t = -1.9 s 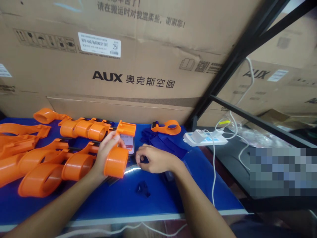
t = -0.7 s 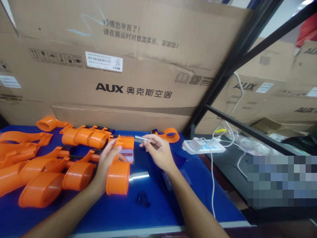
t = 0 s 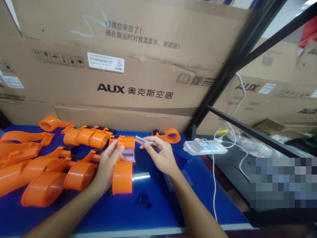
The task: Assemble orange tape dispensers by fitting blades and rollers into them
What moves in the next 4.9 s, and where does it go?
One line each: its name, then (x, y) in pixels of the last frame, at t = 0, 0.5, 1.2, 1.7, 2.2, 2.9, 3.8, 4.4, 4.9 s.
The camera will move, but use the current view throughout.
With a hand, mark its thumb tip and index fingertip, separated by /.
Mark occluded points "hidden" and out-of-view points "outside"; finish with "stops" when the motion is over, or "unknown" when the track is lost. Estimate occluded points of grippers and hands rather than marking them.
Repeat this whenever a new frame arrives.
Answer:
orange tape dispenser: (123, 169) (121, 169) (125, 172) (124, 169) (124, 170) hidden (126, 175) (126, 179) (122, 176)
metal cutter blade: (142, 139) (143, 139) (141, 142) (135, 137) (130, 137) hidden hidden hidden hidden
black plastic roller: hidden hidden hidden hidden hidden (132, 168) (138, 144) (133, 146) (130, 144)
left hand: (124, 145)/(123, 140) (125, 146)/(125, 151) (128, 148)/(127, 140) (124, 144)/(123, 139) (125, 145)/(127, 149) unknown
right hand: (144, 143)/(143, 139) (145, 141)/(144, 140) (144, 144)/(141, 144) (145, 140)/(142, 137) (141, 146)/(137, 139) (129, 171)/(129, 169) (143, 149)/(141, 144) (142, 149)/(140, 140) (146, 153)/(145, 147)

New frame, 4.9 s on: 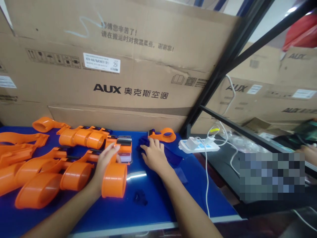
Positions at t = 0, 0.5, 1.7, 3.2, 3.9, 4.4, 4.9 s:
orange tape dispenser: (119, 175) (115, 172) (119, 170) (121, 176) (122, 176) (122, 178) (129, 186)
black plastic roller: (127, 144) (124, 142) (122, 140) (122, 146) (123, 147) (126, 148) (128, 151)
small blue plastic piece: hidden hidden (144, 144) (132, 155) (132, 155) (135, 159) (135, 153)
right hand: (143, 153)/(142, 146) (141, 154)/(139, 150) (139, 143)/(141, 141) (132, 154)/(135, 158) (131, 155)/(136, 160) (134, 158)/(143, 159) (138, 147)/(131, 143)

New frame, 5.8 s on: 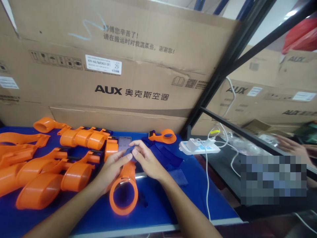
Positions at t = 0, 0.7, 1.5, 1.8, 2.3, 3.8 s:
orange tape dispenser: (125, 185) (119, 178) (119, 180) (120, 180) (120, 180) (125, 176)
left hand: (133, 155)/(136, 149) (115, 141)/(125, 144) (118, 143)/(125, 143) (120, 144)/(126, 146) (120, 144)/(125, 143) (121, 144)/(124, 142)
right hand: (133, 149)/(131, 146) (147, 152)/(152, 144) (145, 154)/(148, 142) (146, 152)/(149, 141) (152, 148)/(149, 141) unknown

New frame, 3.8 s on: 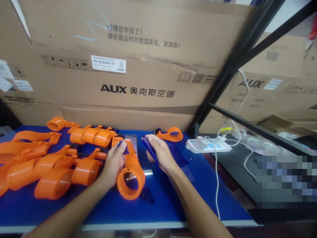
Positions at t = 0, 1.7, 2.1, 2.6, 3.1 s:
orange tape dispenser: (131, 172) (128, 148) (128, 145) (127, 146) (138, 150)
long blue plastic guard: hidden (142, 150) (141, 152) (140, 153) (149, 145)
left hand: (126, 142)/(129, 140) (127, 149)/(123, 134) (132, 150)/(123, 140) (130, 149)/(120, 143) (134, 154)/(128, 134)

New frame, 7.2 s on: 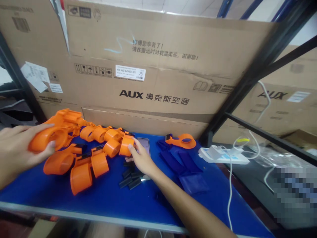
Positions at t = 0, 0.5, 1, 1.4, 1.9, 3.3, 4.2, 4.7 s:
orange tape dispenser: (127, 144) (131, 143) (128, 148) (126, 152) (125, 148) stops
orange tape dispenser: (87, 146) (109, 141) (111, 143) (109, 143) (111, 146) (153, 175) (139, 209) (147, 200)
orange tape dispenser: hidden (101, 131) (101, 132) (101, 132) (104, 134) (170, 190) (162, 227) (165, 211)

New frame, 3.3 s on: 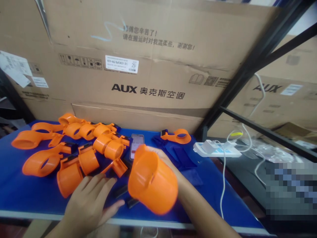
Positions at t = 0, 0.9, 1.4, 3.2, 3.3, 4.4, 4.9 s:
orange tape dispenser: (146, 173) (131, 209) (139, 199) (130, 152) (133, 155) (135, 166) (136, 167)
orange tape dispenser: (162, 188) (153, 227) (157, 211) (117, 174) stops
metal cutter blade: hidden hidden hidden (148, 164) (153, 152) (159, 140) (159, 142)
left hand: (119, 197)/(115, 182) (110, 175)/(110, 166) (113, 176)/(119, 166) (136, 129)/(135, 132) (138, 130)/(138, 133) (143, 140)/(146, 137) (145, 141)/(148, 139)
right hand: (141, 148)/(140, 154) (126, 179)/(134, 187) (142, 155)/(141, 162) (153, 162)/(152, 164) (155, 152)/(154, 155) (159, 142)/(154, 137) (160, 144)/(155, 138)

